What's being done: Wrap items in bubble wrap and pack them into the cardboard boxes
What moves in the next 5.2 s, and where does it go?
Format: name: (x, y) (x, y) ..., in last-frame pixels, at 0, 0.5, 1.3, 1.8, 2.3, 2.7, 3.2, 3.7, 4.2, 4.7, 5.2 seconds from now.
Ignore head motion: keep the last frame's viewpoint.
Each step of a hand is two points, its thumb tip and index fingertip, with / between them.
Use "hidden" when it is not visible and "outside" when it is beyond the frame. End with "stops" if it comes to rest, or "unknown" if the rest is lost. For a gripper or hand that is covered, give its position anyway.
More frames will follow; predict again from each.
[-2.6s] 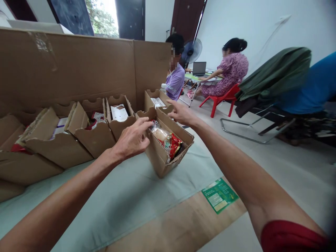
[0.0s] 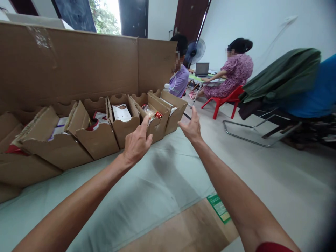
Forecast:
cardboard box with white carton: (124, 121) (124, 121) (124, 121) (123, 120) (138, 170) (171, 208) (60, 173) (76, 158) (59, 168) stops
left hand: (148, 135)/(146, 117) (145, 134)/(145, 117) (149, 151)/(150, 138) (103, 206)/(109, 194) (92, 205)/(98, 192) (102, 243)/(110, 199) (39, 203)/(41, 193) (55, 196)/(54, 175) outside outside outside
right hand: (178, 122)/(189, 106) (178, 118)/(177, 113) (173, 118)/(174, 115) (130, 132)/(124, 117) (169, 198)/(166, 193) (215, 241)/(215, 204) (114, 175)/(113, 161) (117, 170)/(120, 165) (123, 167)/(126, 162) (120, 168)/(124, 163) (119, 169)/(122, 164)

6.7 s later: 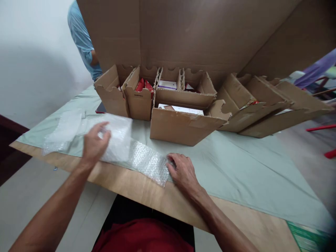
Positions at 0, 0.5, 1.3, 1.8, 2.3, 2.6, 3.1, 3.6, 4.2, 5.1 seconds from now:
long bubble wrap sheet: (139, 157) (168, 167) (173, 172) (180, 165) (170, 164) (172, 170) (172, 170) (167, 184) (172, 178) (171, 173)
folded bubble wrap sheet: (114, 139) (94, 127) stops
left hand: (109, 130)/(109, 122) (129, 151)/(132, 145) (156, 173)/(155, 166) (154, 155)/(154, 154) (158, 160)/(151, 160) (165, 161)/(155, 164) (164, 160)/(157, 162) (156, 151)/(150, 150) (142, 148)/(146, 141) (157, 139)/(155, 122)
right hand: (170, 162)/(167, 160) (210, 171)/(203, 170) (189, 175)/(186, 178) (219, 160)/(215, 158) (180, 158)/(175, 155) (183, 161)/(178, 158) (173, 168)/(169, 170) (177, 226)/(177, 223) (212, 169)/(210, 157) (198, 148)/(201, 133)

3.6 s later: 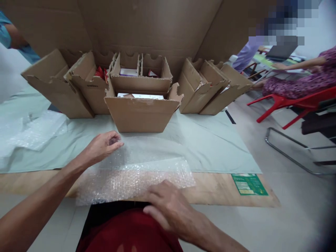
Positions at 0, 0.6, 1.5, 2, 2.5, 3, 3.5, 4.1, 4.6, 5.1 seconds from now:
long bubble wrap sheet: (135, 172) (143, 164) (141, 160) (139, 158) (139, 159) (137, 158) (137, 163) (146, 167) (143, 161) (143, 171)
left hand: (122, 142)/(118, 143) (110, 142)/(115, 134) (123, 130)/(118, 112) (131, 164)/(131, 147) (128, 157)/(128, 142) (119, 175)/(123, 157) (117, 197)/(124, 170) (104, 163)/(103, 162) (101, 154)/(96, 140) (97, 158)/(94, 159)
right hand: (146, 206)/(148, 203) (179, 147)/(176, 137) (164, 131)/(166, 117) (149, 160)/(147, 146) (151, 154)/(149, 142) (190, 174)/(184, 162) (189, 184)/(182, 183) (198, 190)/(196, 159) (190, 169)/(191, 157) (184, 170)/(185, 169)

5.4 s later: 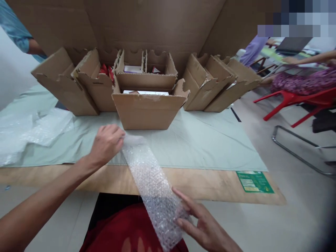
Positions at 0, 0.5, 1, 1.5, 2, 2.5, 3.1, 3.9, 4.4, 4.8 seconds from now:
long bubble wrap sheet: (152, 188) (148, 193) (143, 159) (143, 156) (145, 159) (147, 158) (149, 154) (147, 172) (153, 176) (154, 177)
left hand: (120, 136)/(123, 138) (137, 198)/(148, 185) (133, 177)/(135, 162) (132, 176)/(137, 165) (135, 179)/(139, 173) (136, 178)/(138, 168) (133, 167)/(131, 157) (149, 179)/(149, 167) (147, 187)/(159, 173) (144, 190)/(164, 175)
right hand: (178, 217)/(172, 189) (163, 237)/(152, 222) (158, 172)/(161, 153) (161, 182)/(150, 174) (160, 176)/(156, 167) (154, 176)/(148, 171) (155, 168)/(151, 161) (152, 181)/(155, 158) (163, 179)/(161, 162) (162, 179)/(159, 173)

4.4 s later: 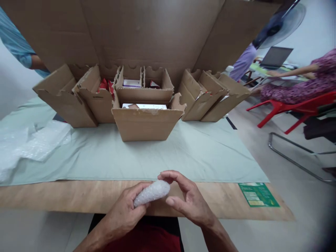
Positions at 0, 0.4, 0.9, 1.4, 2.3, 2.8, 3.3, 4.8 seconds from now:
cardboard box with white carton: (146, 117) (146, 117) (146, 117) (149, 115) (148, 115) (147, 116) (145, 124) (135, 137)
long bubble wrap sheet: (152, 193) (154, 195) (211, 117) (173, 104) (168, 111) (169, 117) (171, 125) (165, 140)
left hand: (146, 206)/(159, 189) (143, 209)/(164, 192) (121, 123)/(122, 108) (126, 116)/(130, 109) (127, 118)/(131, 108) (122, 125)/(110, 105) (127, 138)/(121, 128) (114, 159)/(103, 142)
right hand: (163, 198)/(160, 178) (162, 196)/(158, 190) (220, 116)/(220, 112) (184, 98)/(183, 98) (170, 108)/(169, 108) (197, 100)/(194, 106) (170, 137)/(172, 127) (162, 168)/(179, 122)

